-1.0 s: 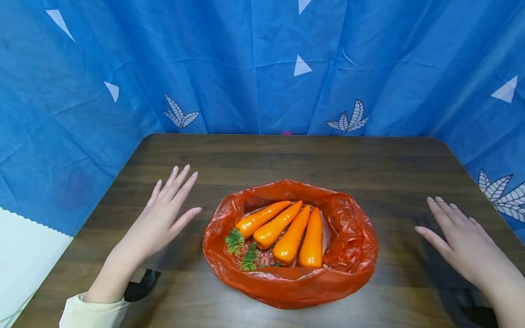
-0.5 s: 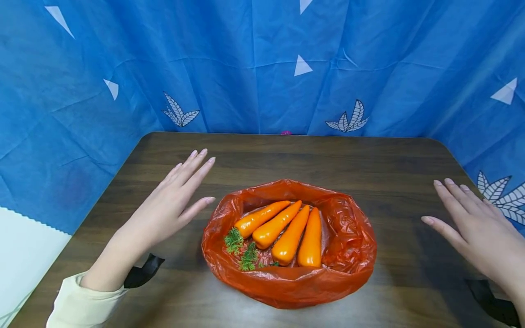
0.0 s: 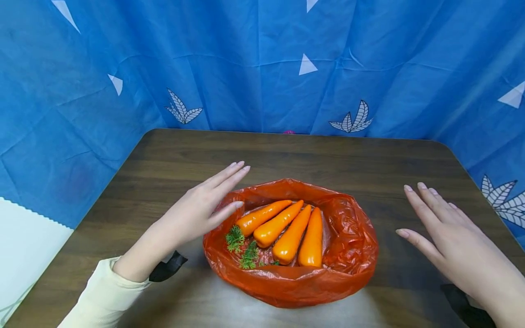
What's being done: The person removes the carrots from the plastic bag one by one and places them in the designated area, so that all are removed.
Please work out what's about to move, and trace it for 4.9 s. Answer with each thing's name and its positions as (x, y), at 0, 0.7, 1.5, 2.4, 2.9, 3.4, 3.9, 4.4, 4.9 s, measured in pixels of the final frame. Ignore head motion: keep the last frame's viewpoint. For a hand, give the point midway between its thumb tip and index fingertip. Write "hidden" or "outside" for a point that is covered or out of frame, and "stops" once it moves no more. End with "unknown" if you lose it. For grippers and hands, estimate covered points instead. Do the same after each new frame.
orange carrot with green top: (261, 217) (261, 217) (261, 217) (263, 215) (262, 216) (266, 214) (262, 199) (250, 186) (239, 177)
left hand: (244, 190) (261, 212) (262, 222) (257, 223) (253, 224) (255, 219) (248, 206) (233, 194) (222, 184)
right hand: (404, 211) (364, 229) (359, 230) (353, 239) stops

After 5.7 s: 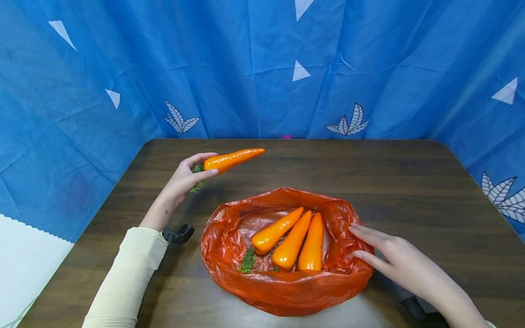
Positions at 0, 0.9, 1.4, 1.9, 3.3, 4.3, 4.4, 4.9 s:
orange carrot with green top: (230, 159) (235, 178) (233, 183) stops
left hand: (215, 162) (218, 175) (217, 178) (214, 181) (251, 216) (272, 242) (271, 240) (263, 229)

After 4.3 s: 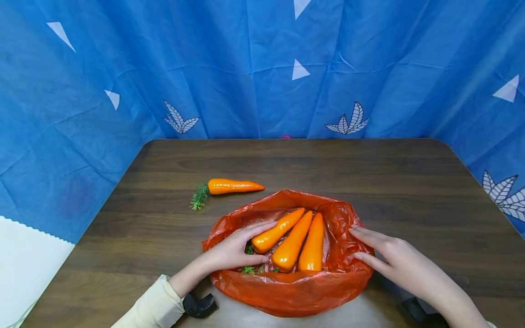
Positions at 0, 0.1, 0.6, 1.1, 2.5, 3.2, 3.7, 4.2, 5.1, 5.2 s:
orange carrot with green top: (276, 231) (276, 230) (273, 224) (262, 213) (213, 159) (223, 155) (231, 168) (235, 173) stops
left hand: (273, 243) (272, 241) (264, 230) (250, 215) (194, 166) (202, 154) (214, 163) (217, 168) (215, 168) (213, 166)

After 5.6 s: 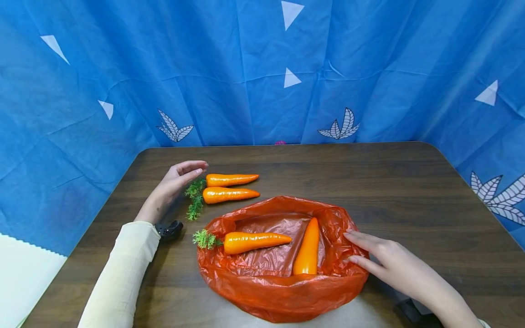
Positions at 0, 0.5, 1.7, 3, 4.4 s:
orange carrot with green top: (253, 241) (253, 241) (258, 243) (271, 239) (273, 229)
left hand: (200, 167) (208, 191) (239, 247) (255, 247) (253, 237)

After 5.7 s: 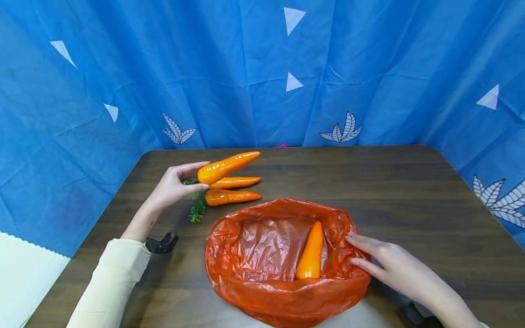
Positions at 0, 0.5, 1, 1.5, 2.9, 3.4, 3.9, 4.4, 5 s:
left hand: (206, 174) (205, 165) (209, 169) (209, 172) (195, 159) (200, 154) (246, 170) (304, 237) (314, 262)

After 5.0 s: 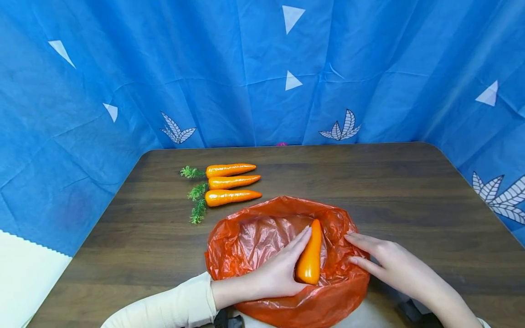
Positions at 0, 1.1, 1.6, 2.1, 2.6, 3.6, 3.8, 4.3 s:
orange carrot with green top: (311, 254) (316, 244) (315, 232) (309, 221) (308, 222) (279, 189) (274, 184) (245, 164)
left hand: (314, 259) (316, 256) (308, 244) (296, 229) (291, 229) (259, 199) (253, 193) (226, 173)

